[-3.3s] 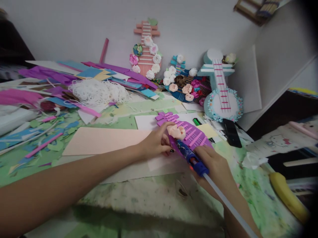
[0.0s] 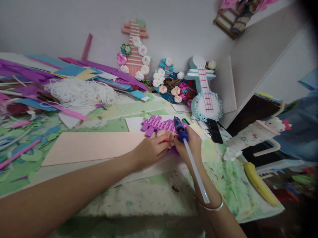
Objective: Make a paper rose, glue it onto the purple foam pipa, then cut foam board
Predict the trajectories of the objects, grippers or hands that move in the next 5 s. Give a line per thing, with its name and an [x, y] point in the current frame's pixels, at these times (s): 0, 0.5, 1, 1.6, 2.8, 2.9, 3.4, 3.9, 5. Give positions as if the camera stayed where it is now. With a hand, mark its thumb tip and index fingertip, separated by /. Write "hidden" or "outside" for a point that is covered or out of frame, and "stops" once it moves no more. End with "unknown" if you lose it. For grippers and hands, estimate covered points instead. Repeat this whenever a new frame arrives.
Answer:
purple foam pipa: [168, 131] [168, 131] [169, 131] [176, 135] [177, 130] stops
blue hot glue gun: [180, 130] [178, 128] [185, 127] [203, 136] [214, 142] stops
left hand: [168, 148]/[170, 147] [167, 147]/[171, 146] [160, 137]/[166, 135] [167, 140]/[167, 139] [152, 140]/[154, 140] [154, 143]/[161, 141] [162, 141]/[166, 143] [160, 142]/[162, 143] [161, 143]/[161, 142]
right hand: [177, 137]/[181, 137] [175, 134]/[179, 134] [178, 132]/[183, 133] [191, 139]/[195, 137] [198, 142]/[204, 141] stops

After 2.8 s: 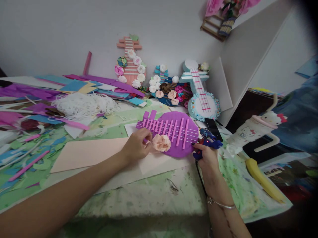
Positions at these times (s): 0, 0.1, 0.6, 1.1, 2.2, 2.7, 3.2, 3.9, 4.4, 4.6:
purple foam pipa: [173, 132] [173, 133] [173, 132] [173, 132] [173, 132] [173, 132] [173, 133] [166, 127] [162, 127] [162, 127]
peach paper rose: [161, 143] [162, 143] [164, 143] [163, 143] [163, 143] [163, 143] [164, 138] [160, 132] stops
blue hot glue gun: [209, 140] [209, 141] [209, 140] [210, 141] [210, 141] [210, 141] [210, 140] [201, 128] [192, 122] [191, 124]
left hand: [149, 143]/[151, 143] [151, 145]/[157, 143] [159, 143]/[162, 145] [157, 144]/[159, 145] [158, 145]/[158, 145] [158, 145]/[159, 145] [152, 148]/[161, 142] [156, 138]/[157, 139] [156, 134]/[155, 138] [156, 135]/[156, 138]
right hand: [194, 142]/[199, 141] [194, 142]/[200, 141] [195, 143]/[200, 140] [195, 144]/[199, 139] [195, 144]/[200, 140] [195, 144]/[200, 140] [194, 141]/[201, 137] [187, 134]/[192, 129] [180, 127]/[183, 123] [180, 129]/[182, 127]

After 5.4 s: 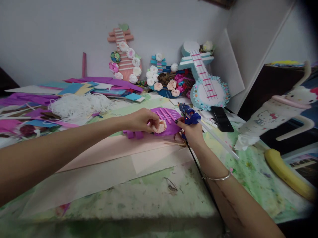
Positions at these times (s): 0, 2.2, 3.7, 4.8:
left hand: [153, 130]/[155, 130] [153, 130]/[155, 128] [162, 128]/[158, 124] [157, 128]/[158, 131]

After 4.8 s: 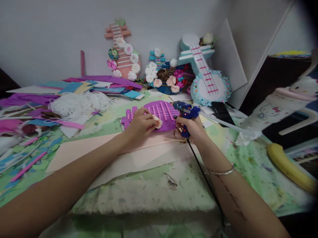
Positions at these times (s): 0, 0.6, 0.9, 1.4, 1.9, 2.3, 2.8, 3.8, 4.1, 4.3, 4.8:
blue hot glue gun: [187, 112] [186, 116] [179, 125] [172, 126] [171, 126] [172, 126] [175, 125] [213, 112] [217, 116] [218, 119] [223, 129]
left hand: [157, 125]/[157, 128] [156, 127]/[157, 128] [154, 125]/[155, 129] [153, 125]/[155, 129] [154, 125]/[155, 129] [154, 125]/[155, 129] [153, 132]/[155, 132] [155, 129]/[157, 128] [155, 127]/[158, 128] stops
right hand: [176, 119]/[180, 118] [182, 127]/[183, 123] [178, 136]/[175, 132] [172, 136]/[171, 134] [172, 136]/[171, 133] [172, 135]/[175, 134] [176, 136]/[179, 134] [204, 123]/[214, 117] unknown

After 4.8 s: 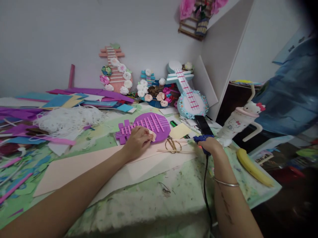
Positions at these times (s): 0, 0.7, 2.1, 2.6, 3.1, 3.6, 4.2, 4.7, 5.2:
purple foam pipa: [146, 128] [146, 128] [146, 128] [135, 122] [131, 125] [130, 125] [130, 125] [134, 124] [137, 123]
peach paper rose: [152, 136] [151, 136] [152, 131] [148, 132] [145, 136] [144, 136] [141, 136] [146, 135] [151, 131]
blue hot glue gun: [203, 139] [212, 144] [217, 159] stops
left hand: [150, 139]/[152, 140] [150, 139]/[152, 140] [127, 130]/[121, 125] [142, 131]/[140, 116] [138, 128]/[138, 129] [138, 129]/[129, 110] [135, 127]/[126, 108] [134, 125]/[126, 106] [130, 121]/[127, 119]
right hand: [199, 143]/[202, 145] [218, 153]/[216, 149] unknown

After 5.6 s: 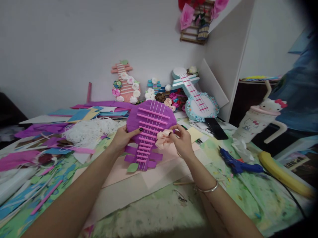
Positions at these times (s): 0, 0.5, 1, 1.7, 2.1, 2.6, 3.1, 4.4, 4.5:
purple foam pipa: [149, 130] [148, 130] [146, 128] [146, 128] [147, 127] [145, 126] [145, 127] [144, 112] [148, 117]
peach paper rose: [164, 138] [163, 138] [161, 134] [162, 132] [163, 131] [162, 130] [161, 129] [164, 99] [163, 101]
left hand: [143, 130]/[140, 127] [142, 129]/[139, 127] [140, 127]/[137, 125] [140, 126]/[137, 125] [141, 126]/[138, 124] [138, 125]/[136, 123] [138, 126]/[135, 124] [137, 136]/[139, 121] [128, 134]/[134, 123]
right hand: [170, 133]/[170, 132] [171, 132]/[171, 133] [169, 132]/[171, 134] [162, 140]/[160, 137] [163, 137]/[162, 139] [165, 135]/[167, 136] [170, 133]/[172, 136] [174, 129]/[175, 129] [178, 127]/[180, 128]

